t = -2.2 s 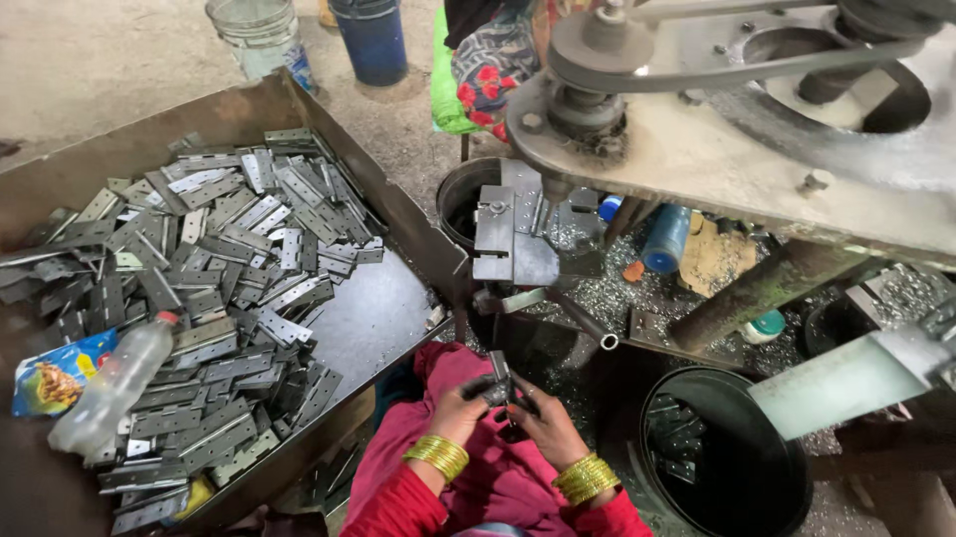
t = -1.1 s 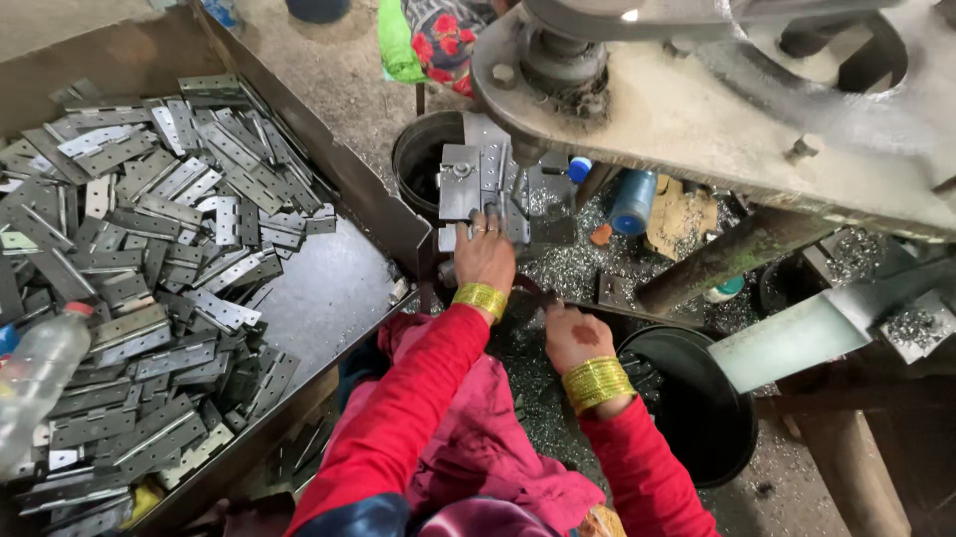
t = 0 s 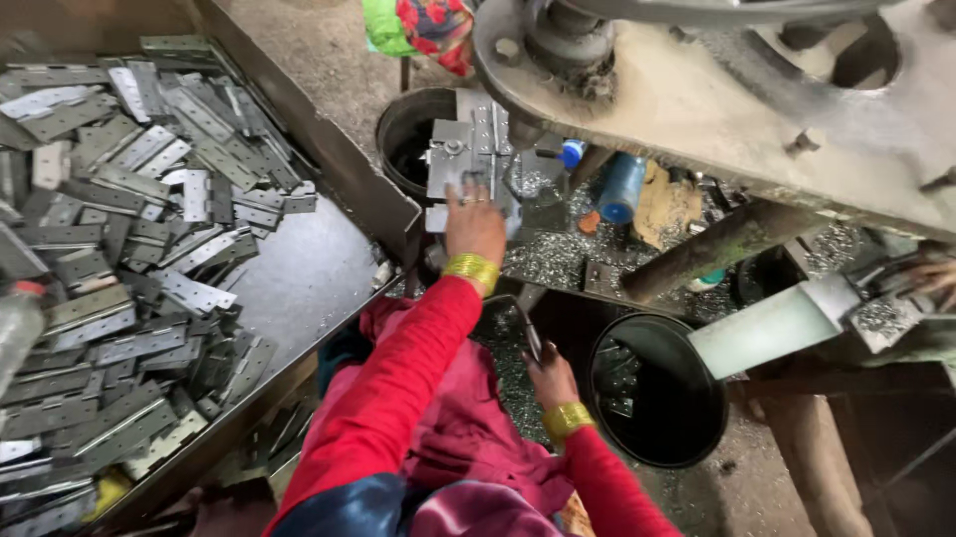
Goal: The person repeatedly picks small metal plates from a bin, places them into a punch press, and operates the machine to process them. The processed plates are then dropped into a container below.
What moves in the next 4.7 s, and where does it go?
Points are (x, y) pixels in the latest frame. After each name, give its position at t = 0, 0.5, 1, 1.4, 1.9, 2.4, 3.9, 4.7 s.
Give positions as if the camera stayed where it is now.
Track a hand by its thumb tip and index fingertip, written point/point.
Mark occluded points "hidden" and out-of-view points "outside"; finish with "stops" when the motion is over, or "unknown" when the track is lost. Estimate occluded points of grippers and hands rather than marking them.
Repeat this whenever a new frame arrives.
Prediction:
bent metal press lever: (527, 324) (532, 315) (536, 309) (530, 319) (527, 283) (530, 289) (533, 306) (530, 310)
steel hinge plate: (482, 176) (481, 159) (484, 147) (487, 147) (487, 164) (511, 218) (483, 187) (483, 164)
left hand: (499, 218)/(490, 207) (495, 202)/(491, 192) (497, 199)/(491, 191) (493, 187)/(488, 172) (502, 212)/(485, 182) (504, 276)/(489, 234) (492, 226)/(486, 224) (492, 207)/(488, 200)
right hand: (524, 341)/(544, 343) (528, 341)/(543, 338) (533, 336)/(551, 335) (531, 348)/(548, 344) (545, 299)/(563, 290) (548, 304)/(562, 298) (532, 333)/(549, 325) (531, 343)/(549, 336)

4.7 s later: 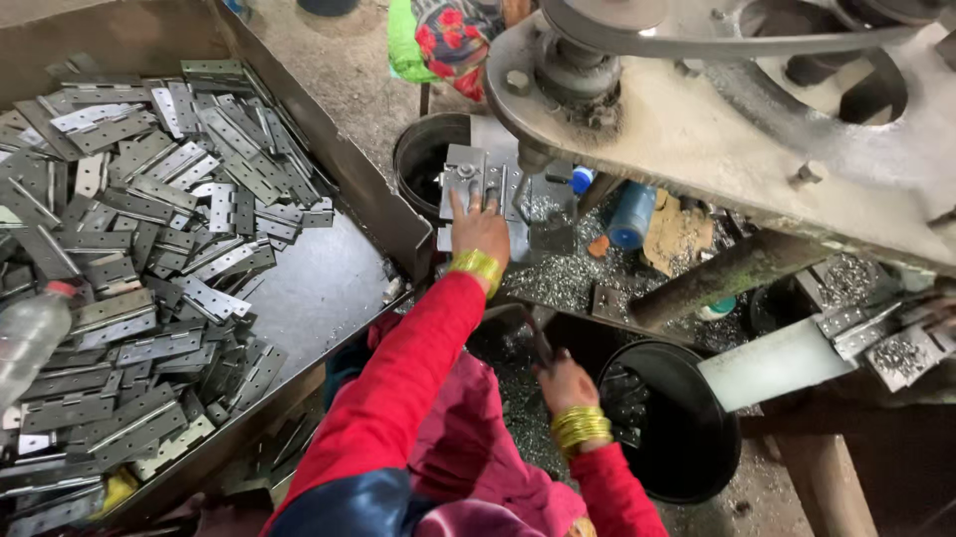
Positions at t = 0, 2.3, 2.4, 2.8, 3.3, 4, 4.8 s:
bent metal press lever: (536, 331) hidden hidden (499, 248) (492, 235) (500, 259) (510, 252)
steel hinge plate: (494, 186) (498, 160) stops
left hand: (501, 228)/(498, 221) (262, 220)/(254, 210) (270, 225)/(255, 206) (313, 270)/(293, 244) (250, 230)/(228, 209) (267, 257)/(256, 250) (287, 266)/(260, 260)

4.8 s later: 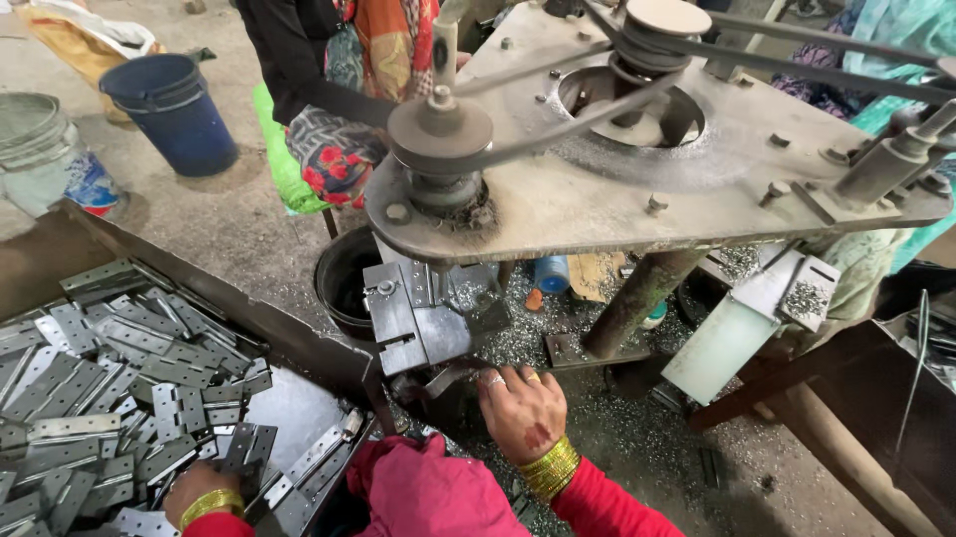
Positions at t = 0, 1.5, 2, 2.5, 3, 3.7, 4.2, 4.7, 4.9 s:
bent metal press lever: (466, 365) (508, 389) (529, 424) (532, 431) (537, 423) (532, 411) (533, 412) (521, 396) (539, 424)
steel hinge plate: hidden (451, 327) (446, 312) (441, 293) (438, 280) (448, 298) (478, 327) (451, 326) (449, 318)
left hand: (246, 457)/(213, 463) (470, 350)/(452, 343) (472, 338)/(452, 329) (460, 327)/(446, 319) (461, 318)/(449, 305) (463, 340)/(448, 321) (498, 328)/(486, 312) (481, 349)/(473, 353) (479, 341)/(472, 344)
right hand: (483, 383)/(489, 378) (535, 436)/(543, 413) (539, 453)/(561, 447) (544, 455)/(561, 445) (545, 460)/(556, 450) (551, 445)/(563, 418) (545, 437)/(557, 413) (536, 428)/(549, 401) (547, 452)/(559, 437)

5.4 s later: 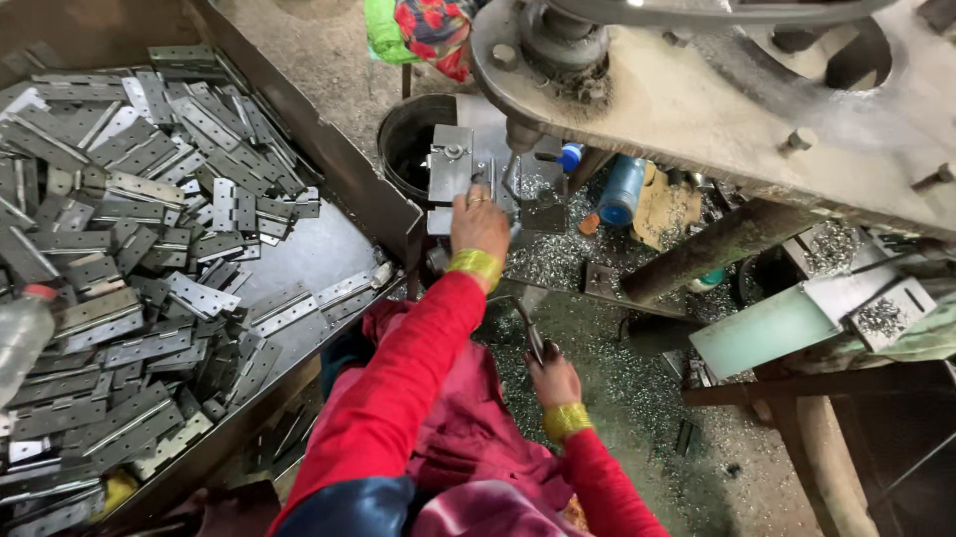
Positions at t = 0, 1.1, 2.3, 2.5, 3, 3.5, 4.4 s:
bent metal press lever: (529, 327) (535, 301) (527, 281) (511, 260) (513, 256) (509, 259) (530, 253)
steel hinge plate: (485, 182) (489, 157) (501, 154) stops
steel hinge plate: (344, 289) (344, 289) (344, 289) (345, 283) (356, 278) (352, 272) (341, 247)
left hand: (502, 212)/(496, 216) (495, 196)/(489, 186) (393, 300)/(386, 285) (357, 289)/(336, 257) (358, 285)/(338, 259) (366, 285)/(342, 240) (360, 278)/(332, 260)
right hand: (531, 351)/(548, 346) (542, 341)/(553, 331) (546, 315)/(570, 293) (534, 274)/(552, 270) (534, 271)/(550, 267) (523, 279)/(538, 273) (582, 270)/(587, 269)

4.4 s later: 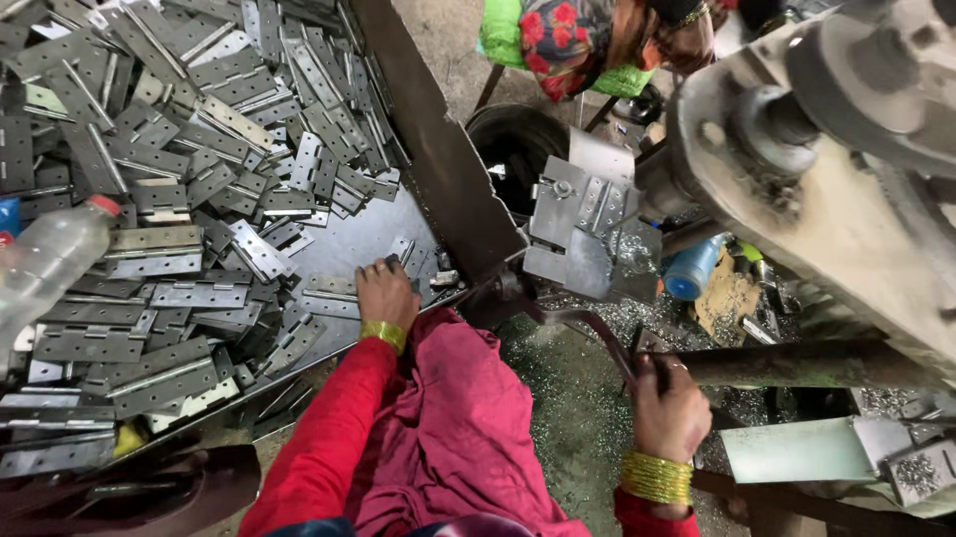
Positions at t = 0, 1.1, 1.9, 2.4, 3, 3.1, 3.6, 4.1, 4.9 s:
bent metal press lever: (600, 330) (598, 320) (602, 330) (839, 509) (635, 379) (634, 380) (639, 384) (627, 372) (612, 333)
steel hinge plate: (400, 254) (412, 241) (399, 264) (402, 305) (374, 308) (409, 312) (570, 279) (576, 272) (598, 263)
left hand: (413, 293)/(390, 267) (415, 268)/(412, 238) (406, 265)/(395, 238) (400, 307)/(398, 293) (377, 320)/(373, 307) (409, 309)/(411, 291) (588, 321)/(591, 296) (594, 325)/(580, 306) (539, 152)/(527, 151)
right hand: (651, 367)/(653, 365) (642, 358)/(657, 361) (634, 361)/(646, 356) outside (635, 410)/(642, 404) (635, 417)/(643, 412) (627, 425)/(645, 411) (621, 410)/(634, 398) (629, 376)/(646, 385)

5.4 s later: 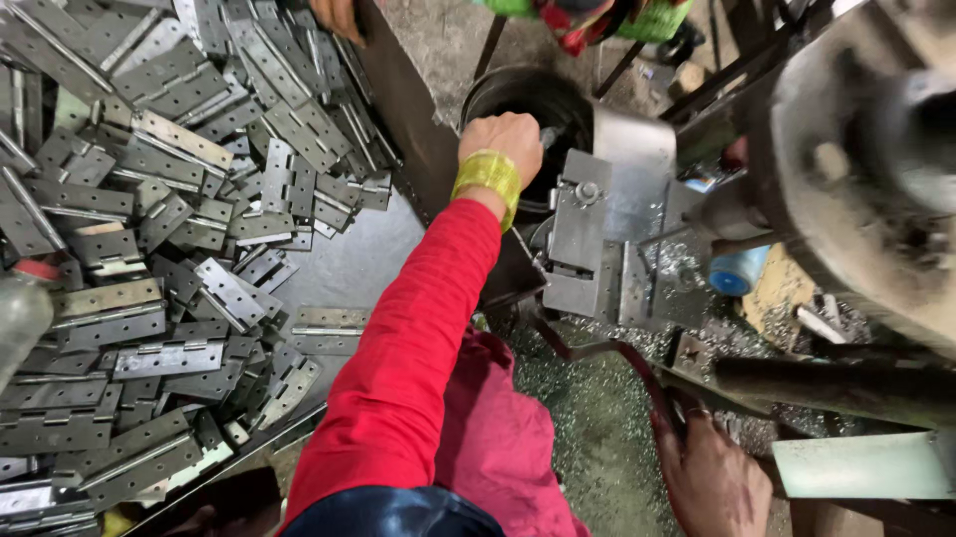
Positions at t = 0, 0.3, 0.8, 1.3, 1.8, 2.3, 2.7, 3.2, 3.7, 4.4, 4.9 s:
bent metal press lever: (636, 362) (648, 376) (682, 443) (614, 426) (612, 425) (624, 424) (615, 432) (620, 423) (617, 432) (676, 457) (684, 447)
steel hinge plate: (624, 283) (624, 283) (609, 284) (610, 272) (602, 244) (610, 227) (602, 213) (615, 216) (614, 216) (636, 311) (596, 305)
steel hinge plate: (544, 139) (180, 94) hidden hidden hidden hidden hidden hidden hidden hidden hidden
left hand: (529, 133)/(525, 136) (367, 113)/(253, 91) (640, 357)/(624, 326) (634, 349)/(617, 315) (640, 324)/(623, 288) (629, 303)/(617, 284) (637, 280)/(624, 260) (639, 290)/(626, 264) (645, 284)/(636, 252) (665, 391)/(670, 355) (618, 375)/(610, 352)
right hand: (665, 419)/(691, 434) (661, 417)/(681, 417) (678, 455)/(703, 458) (608, 458)/(627, 443) (603, 456)/(615, 442) (618, 463)/(628, 450) (615, 457)/(620, 455) (613, 461)/(629, 455) (606, 458)/(629, 447) (680, 489)/(693, 490) (670, 480)/(698, 476)

